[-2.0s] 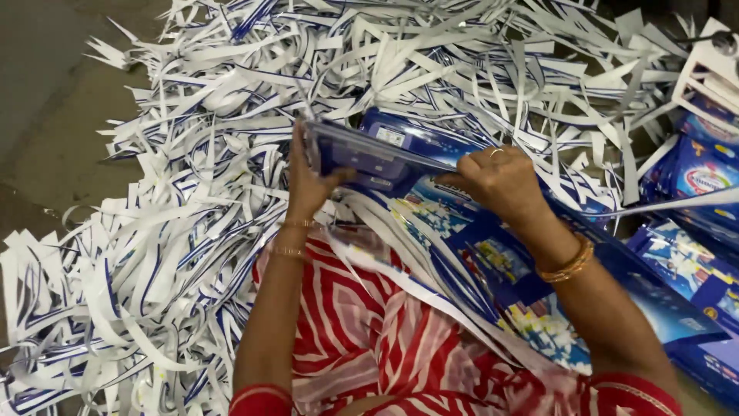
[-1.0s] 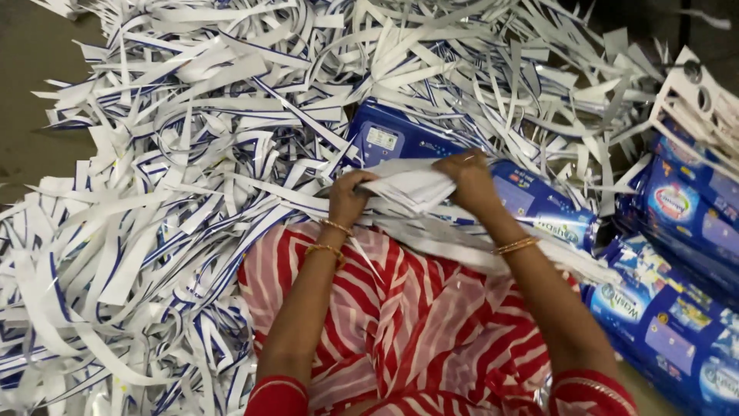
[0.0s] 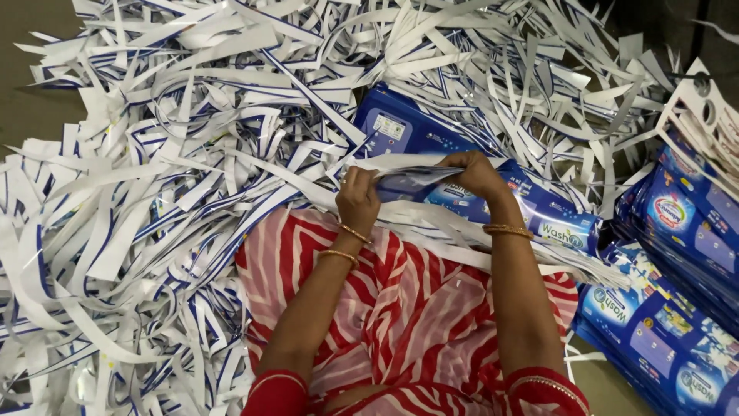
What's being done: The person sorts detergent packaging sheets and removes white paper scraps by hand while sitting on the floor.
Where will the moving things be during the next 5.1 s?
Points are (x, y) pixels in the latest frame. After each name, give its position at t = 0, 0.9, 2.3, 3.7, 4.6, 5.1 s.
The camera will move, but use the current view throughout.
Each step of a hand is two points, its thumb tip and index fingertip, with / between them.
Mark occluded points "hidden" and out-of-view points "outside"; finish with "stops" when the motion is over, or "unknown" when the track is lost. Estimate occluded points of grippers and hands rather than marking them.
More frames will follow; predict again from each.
left hand: (372, 178)/(373, 174) (379, 187)/(375, 186) (378, 182)/(374, 173) (369, 186)/(365, 186) (382, 196)/(380, 194) (377, 206)/(377, 193)
right hand: (439, 182)/(436, 172) (441, 188)/(441, 180) stops

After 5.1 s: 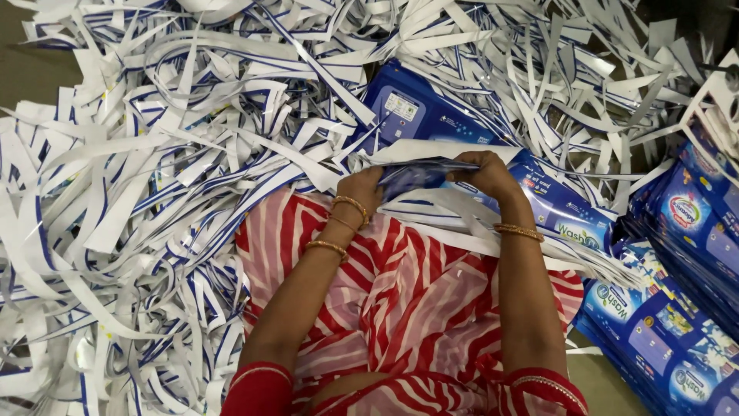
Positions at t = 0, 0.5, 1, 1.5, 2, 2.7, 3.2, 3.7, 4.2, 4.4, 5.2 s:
left hand: (379, 192)/(380, 177) (367, 171)/(369, 166) (381, 171)/(375, 156) (382, 183)/(381, 169) (383, 177)/(389, 170) (373, 160)/(376, 157) (380, 172)/(368, 170) (378, 182)/(369, 169) (385, 197)/(378, 183) (384, 206)/(383, 191) (390, 205)/(387, 193)
right hand: (447, 181)/(450, 173) (447, 178)/(450, 171) (457, 188)/(451, 175) (456, 187)/(449, 178) (458, 193)/(452, 179) (457, 200)/(452, 180) (454, 194)/(448, 182) (455, 197)/(448, 184) (456, 204)/(449, 189) stops

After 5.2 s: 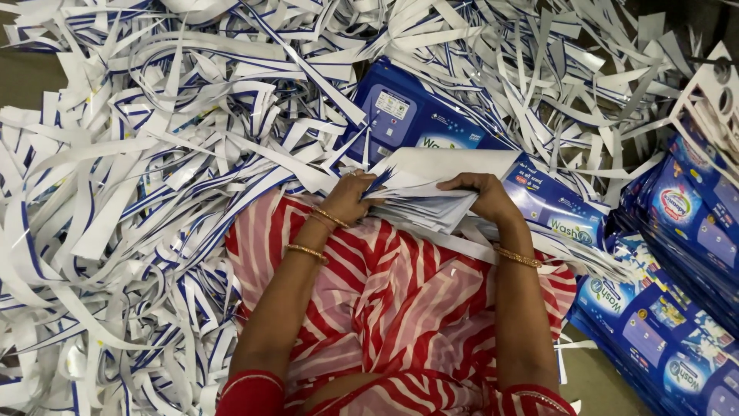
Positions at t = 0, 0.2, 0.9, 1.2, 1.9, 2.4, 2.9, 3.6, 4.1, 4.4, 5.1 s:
stack of blue detergent packaging sheets: (450, 180) (451, 180) (452, 179) (454, 180) (450, 184) (452, 185) (449, 184) (449, 184) (458, 187) stops
left hand: (384, 202)/(381, 190) (381, 202)/(380, 189) (365, 180)/(366, 182) (386, 210)/(381, 191) (376, 185)/(366, 164) (370, 180)/(364, 175) (372, 178)/(350, 155) (348, 166)/(342, 174) (331, 153)/(317, 148) (325, 178)/(257, 156) (356, 190)/(359, 178)
right hand: (450, 203)/(441, 186) (449, 201)/(440, 186) (450, 193)/(441, 183) (448, 194)/(440, 184) (445, 214)/(441, 194) (438, 214)/(437, 197) (440, 211)/(438, 193) (444, 205)/(438, 185) (475, 186)/(477, 176) (463, 193)/(465, 186) (447, 184)/(449, 176)

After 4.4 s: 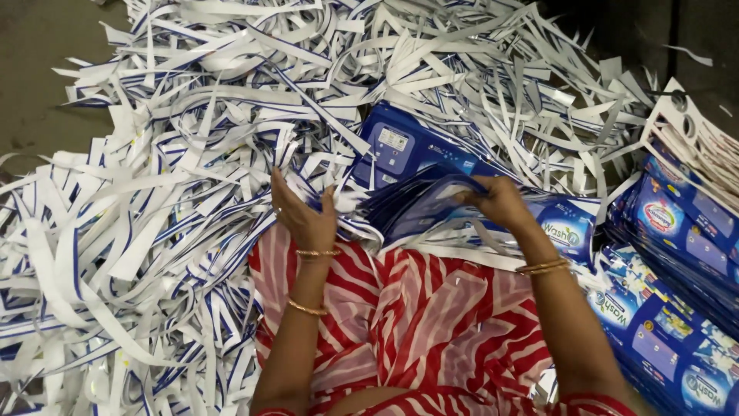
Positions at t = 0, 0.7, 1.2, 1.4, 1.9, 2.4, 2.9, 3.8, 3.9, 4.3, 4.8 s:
stack of blue detergent packaging sheets: (456, 202) (456, 201) (453, 200) (451, 202) (452, 202) (454, 202) (471, 200) (581, 103) (581, 120) (570, 131) (541, 128)
bundle of white paper trim strips: hidden hidden hidden hidden hidden hidden hidden (364, 140) (387, 86) (475, 58) outside
left hand: (335, 190)/(277, 171) (363, 204)/(365, 193) (365, 198)/(364, 194) (361, 192)/(360, 194) (329, 184)/(330, 186) (392, 190)/(391, 175) (395, 216)/(388, 192) outside outside outside outside
right hand: (459, 199)/(461, 193) (445, 194)/(446, 188) (444, 194)/(446, 190) (444, 196)/(448, 191) (444, 194)/(447, 190) (443, 197)/(446, 192) (449, 210)/(443, 192) outside (676, 135)/(677, 137) (609, 133)/(627, 117) (622, 129)/(631, 123)

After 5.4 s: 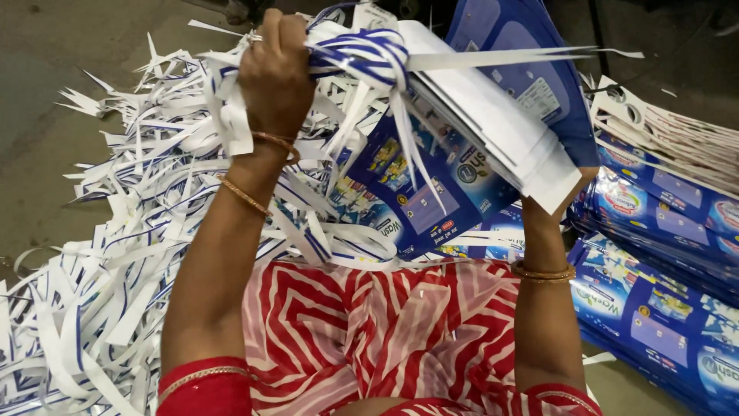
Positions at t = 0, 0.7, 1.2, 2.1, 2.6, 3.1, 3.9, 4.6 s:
stack of blue detergent packaging sheets: (462, 156) (446, 219) (441, 216) (448, 213) (445, 213) (439, 214) (487, 330) (479, 325)
bundle of white paper trim strips: (323, 69) (388, 180) (376, 234) (390, 239) (295, 224) (286, 220) (269, 211) (269, 211)
left hand: (296, 38)/(291, 23) (394, 181)/(421, 144) (415, 224)/(416, 205) (432, 258)/(438, 241) (230, 255)/(223, 244) unknown
right hand: (544, 138)/(547, 127) (481, 200)/(488, 192) (488, 232)/(493, 221) (494, 244)/(501, 241) (505, 237)/(517, 234) (516, 249)/(528, 247) (593, 412)/(585, 397) outside

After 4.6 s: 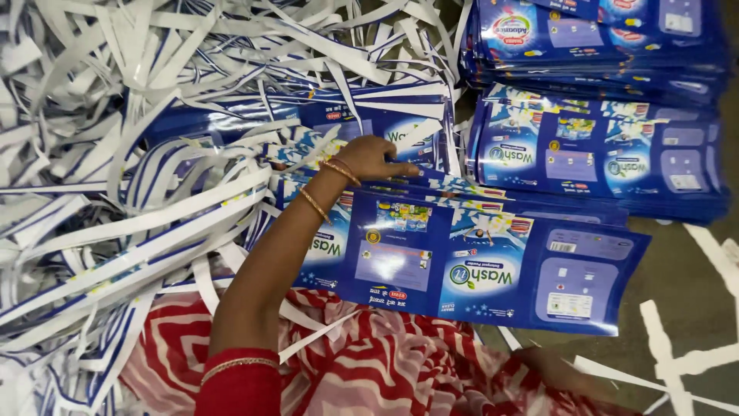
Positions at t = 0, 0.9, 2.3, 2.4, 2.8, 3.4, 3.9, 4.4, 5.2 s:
stack of blue detergent packaging sheets: (450, 254) (420, 261) (418, 260) (419, 256) (420, 258) (423, 252) (426, 256) (423, 259) (420, 263)
bundle of white paper trim strips: (173, 225) (173, 225) (168, 248) (161, 242) (152, 247) (144, 230) (149, 238) (13, 227) (46, 281)
left hand: (411, 180)/(385, 166) (259, 250)/(253, 232) (264, 204)/(247, 213) (252, 192)/(240, 197) (227, 186)/(226, 190) (232, 180)/(232, 180) (226, 178)/(226, 203) outside (260, 264)/(275, 266)
right hand: (537, 326)/(537, 316) (394, 236)/(397, 222) (287, 222)/(308, 212) (287, 221)/(311, 213) (286, 220)/(313, 213) (292, 218)/(315, 211) (292, 216)/(312, 212) (308, 228)/(312, 224) (318, 260)/(323, 239)

